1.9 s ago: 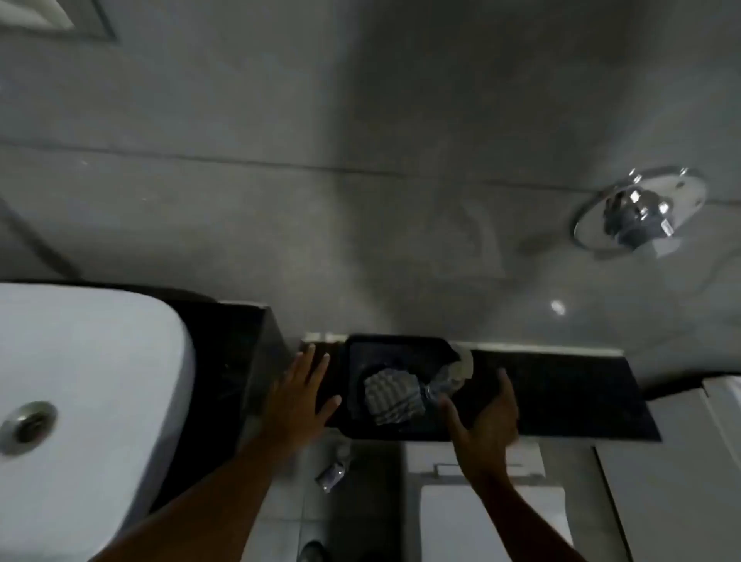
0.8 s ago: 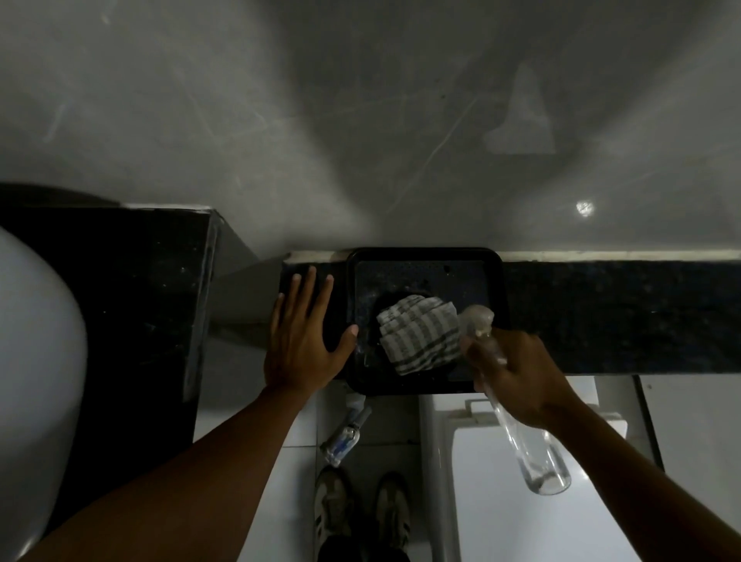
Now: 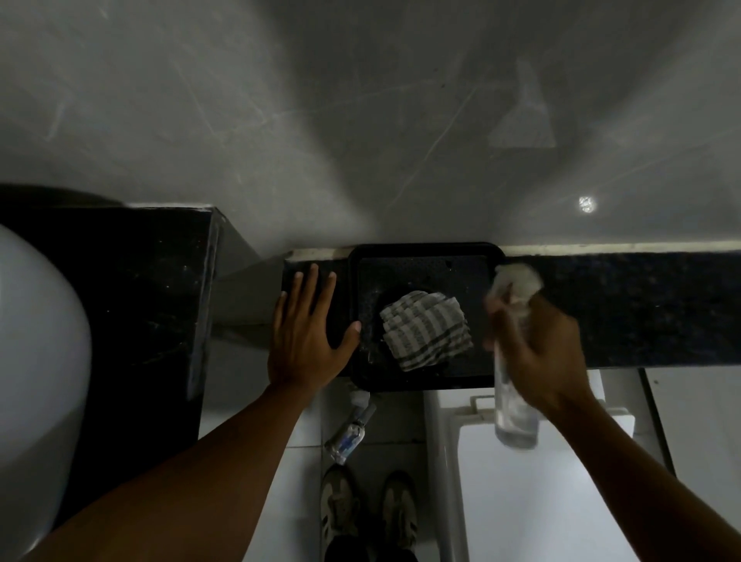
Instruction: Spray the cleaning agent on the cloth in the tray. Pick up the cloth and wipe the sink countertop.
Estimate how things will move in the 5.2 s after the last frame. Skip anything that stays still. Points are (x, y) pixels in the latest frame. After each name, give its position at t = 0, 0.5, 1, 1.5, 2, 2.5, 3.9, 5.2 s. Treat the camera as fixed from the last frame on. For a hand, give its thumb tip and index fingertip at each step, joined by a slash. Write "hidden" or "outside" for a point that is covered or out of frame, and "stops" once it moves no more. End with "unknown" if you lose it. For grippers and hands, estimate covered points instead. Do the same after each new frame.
clear spray bottle: (515, 353) (519, 288) (504, 283) stops
striped checked cloth: (425, 329) (425, 329) (425, 329) (420, 317) (345, 351) (152, 399) outside outside
left hand: (355, 320)/(329, 274) (356, 320)/(328, 273) (372, 328)/(341, 274) (413, 364)/(399, 318) (373, 435)/(307, 368) outside outside outside
right hand: (500, 303)/(490, 317) (514, 273)/(505, 269) (491, 338)/(531, 319) (410, 337)/(418, 321) (340, 354)/(335, 342) (86, 487)/(123, 388) outside outside

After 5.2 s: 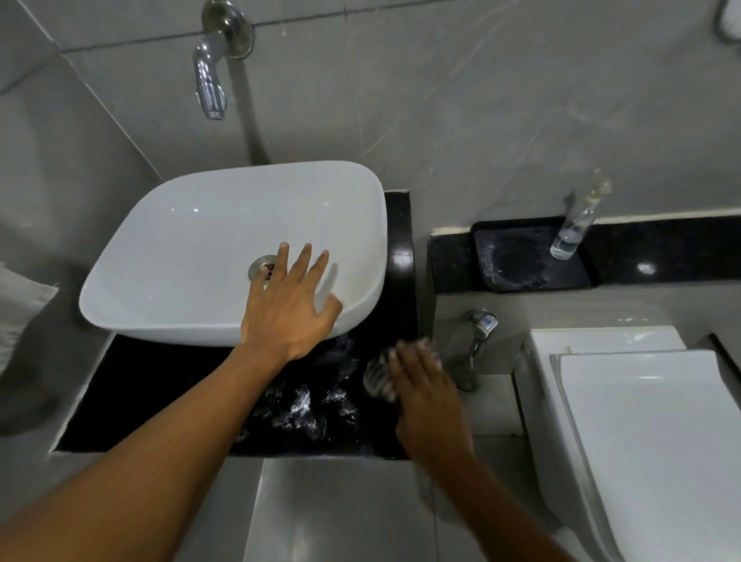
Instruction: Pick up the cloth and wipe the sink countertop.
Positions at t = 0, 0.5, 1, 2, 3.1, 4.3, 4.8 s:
striped checked cloth: (396, 371) (395, 315) (366, 433) (260, 405) (378, 420) (357, 381) (253, 436)
left hand: (332, 294)/(322, 250) (333, 294)/(319, 249) (335, 314)/(325, 268) (287, 407)/(286, 375) (414, 429)/(410, 399) (412, 368)/(376, 344) (276, 457)/(279, 417)
right hand: (401, 414)/(393, 358) (378, 347)/(382, 303) (363, 434)/(369, 386) (313, 258)/(358, 214) (316, 262)/(352, 223) stops

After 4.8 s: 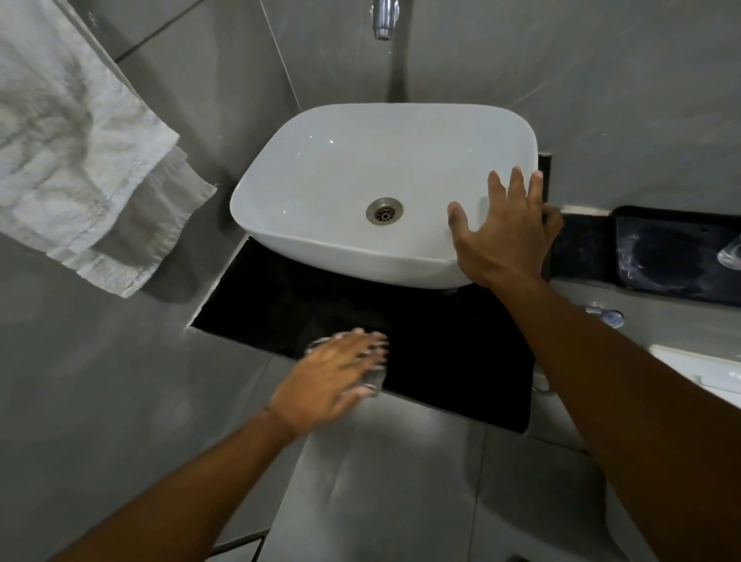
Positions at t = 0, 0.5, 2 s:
striped checked cloth: (353, 359) (233, 330) (643, 250)
left hand: (372, 384)/(378, 350) (249, 328)/(224, 330) (639, 270)/(615, 253)
right hand: (456, 202)/(496, 171) (456, 204)/(493, 177) (656, 269)/(633, 248)

